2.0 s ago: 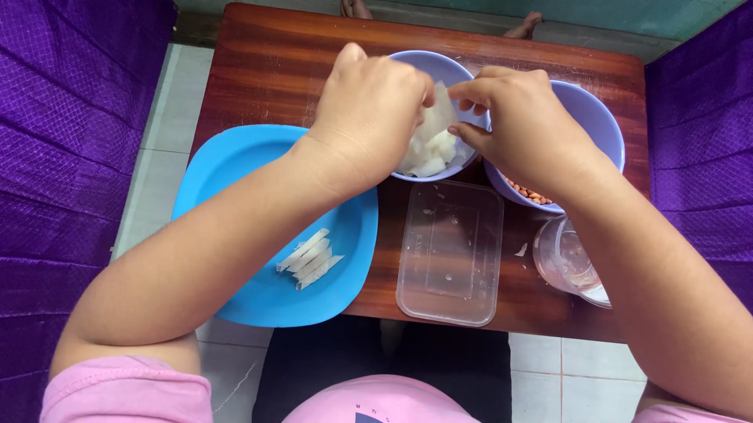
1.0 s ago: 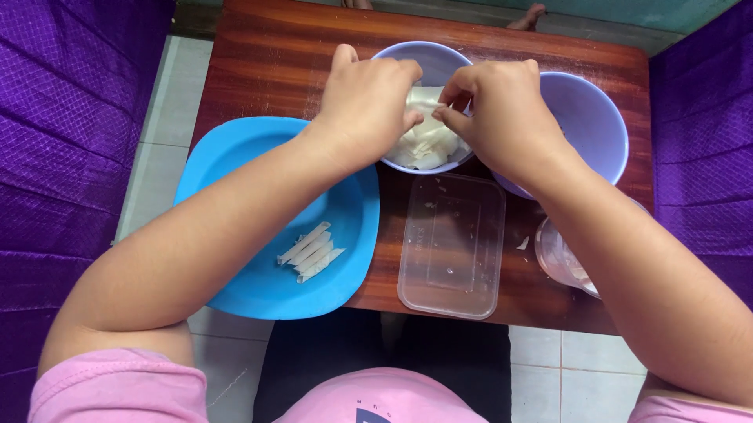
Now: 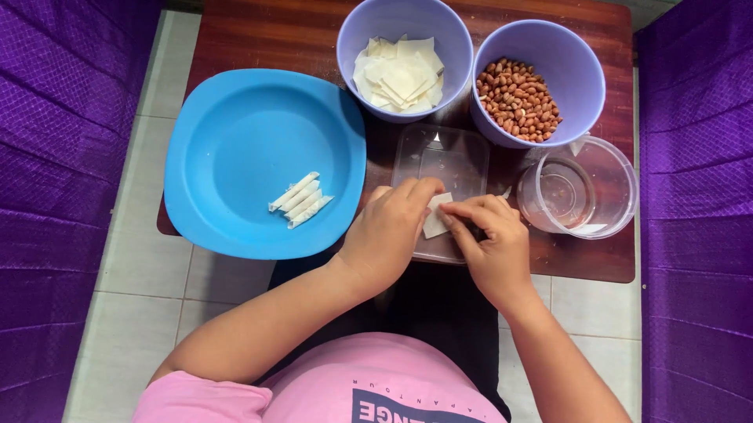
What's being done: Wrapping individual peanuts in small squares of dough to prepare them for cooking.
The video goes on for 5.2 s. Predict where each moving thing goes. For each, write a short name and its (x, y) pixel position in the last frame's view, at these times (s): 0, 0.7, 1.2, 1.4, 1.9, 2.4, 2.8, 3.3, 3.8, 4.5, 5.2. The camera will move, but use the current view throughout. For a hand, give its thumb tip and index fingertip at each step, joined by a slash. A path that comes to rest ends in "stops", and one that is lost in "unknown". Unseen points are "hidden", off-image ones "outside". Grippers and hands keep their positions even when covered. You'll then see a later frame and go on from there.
left hand: (424, 210)/(440, 191) (456, 212)/(456, 194) (496, 72)/(500, 85) (506, 67)/(502, 68) (499, 63)/(496, 79) (491, 97)/(474, 114) (433, 231)/(437, 208) (422, 222)/(427, 211) (422, 220)/(428, 210) (421, 220)/(427, 208) (429, 230)/(429, 214)
right hand: (444, 215)/(442, 208) (494, 205)/(496, 190) (554, 95)/(547, 77) (528, 96)/(514, 85) (523, 86)/(534, 99) (518, 112)/(524, 104) (450, 218)/(445, 206) (435, 224)/(432, 209) (438, 226)/(435, 214) stops

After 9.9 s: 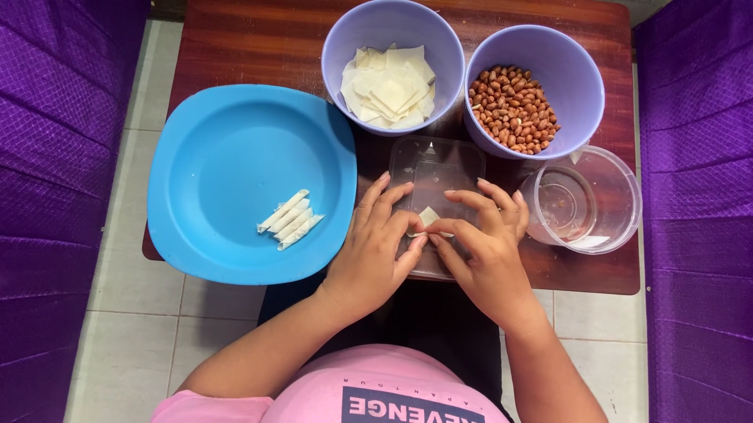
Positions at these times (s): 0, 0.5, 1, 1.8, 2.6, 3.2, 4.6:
right hand: (432, 237)/(432, 230) (429, 236)/(431, 227) (470, 251)/(469, 226) (577, 222)/(540, 228) (507, 250)/(493, 229) (448, 232)/(433, 219) (439, 236)/(427, 210)

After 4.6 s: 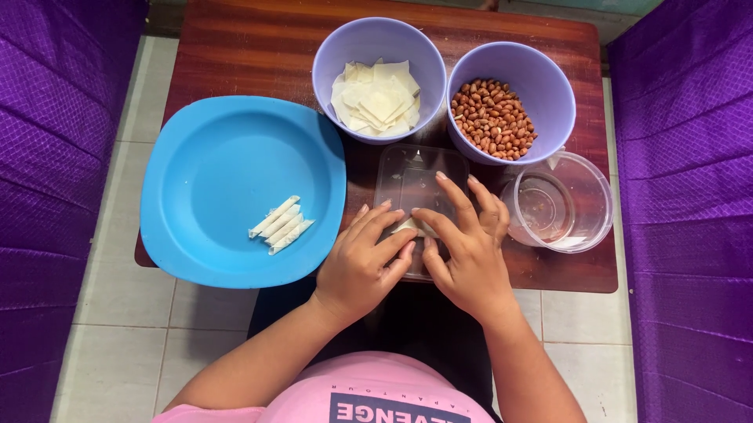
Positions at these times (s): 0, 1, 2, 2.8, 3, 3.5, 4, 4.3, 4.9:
left hand: (412, 243)/(417, 232) (409, 241)/(404, 232) (410, 236)/(405, 227) (411, 230)/(401, 229) (413, 231)/(405, 224) (412, 232)/(406, 224) (414, 235)/(410, 224) (416, 234)/(413, 226) (419, 238)/(414, 234)
right hand: (429, 240)/(418, 216) (417, 239)/(418, 227) stops

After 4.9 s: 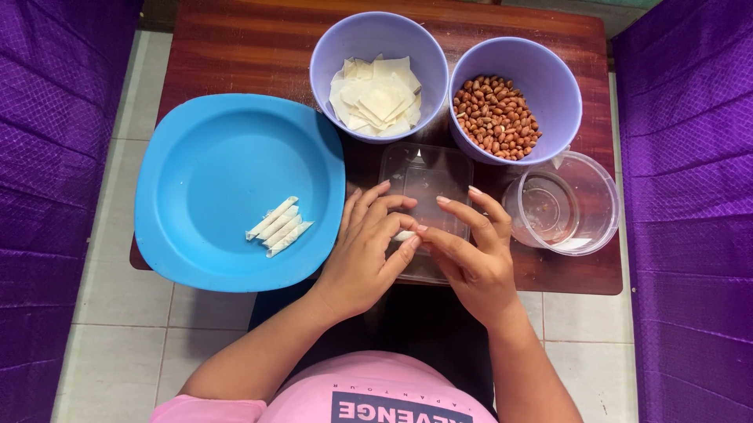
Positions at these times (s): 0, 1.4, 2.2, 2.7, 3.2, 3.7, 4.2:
small white dough square: (408, 236) (399, 242) (247, 216) (260, 213) (260, 217) (268, 214) (268, 214)
left hand: (420, 240)/(415, 236) (393, 256)/(396, 239) (248, 222)/(250, 213) (252, 219)/(254, 214) (251, 225)/(250, 219) (270, 218)/(268, 209) (383, 78)/(379, 79)
right hand: (426, 239)/(421, 229) (415, 251)/(406, 241) (251, 211)/(249, 209) (261, 213)/(260, 206) (262, 216)/(263, 212) (310, 209)/(290, 192) (435, 70)/(426, 75)

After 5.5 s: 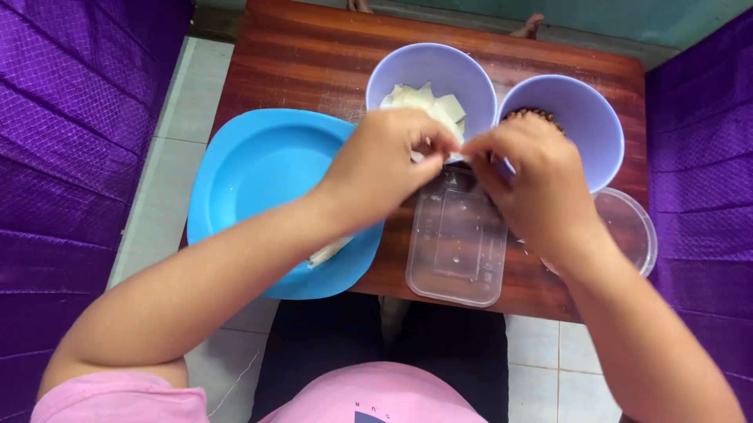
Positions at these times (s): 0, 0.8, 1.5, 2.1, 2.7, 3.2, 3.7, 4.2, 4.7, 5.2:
small white dough square: (447, 156) (474, 254) (495, 250) (495, 250) (495, 250) (495, 250) (469, 248) (465, 246) stops
left hand: (438, 156)/(456, 156) (458, 258)/(464, 244) (491, 254)/(491, 242) (511, 116)/(511, 126) (514, 122)/(516, 137) (518, 219)/(508, 217) (459, 261)/(467, 240) (455, 254)/(459, 240) (452, 252)/(457, 244) (452, 271)/(454, 262)
right hand: (472, 153)/(470, 154) (484, 259)/(477, 249) (544, 251)/(545, 236) (548, 149)/(543, 137) (534, 151)/(547, 156) (520, 237)/(533, 227) (472, 264)/(475, 260) (465, 263)/(466, 258) stops

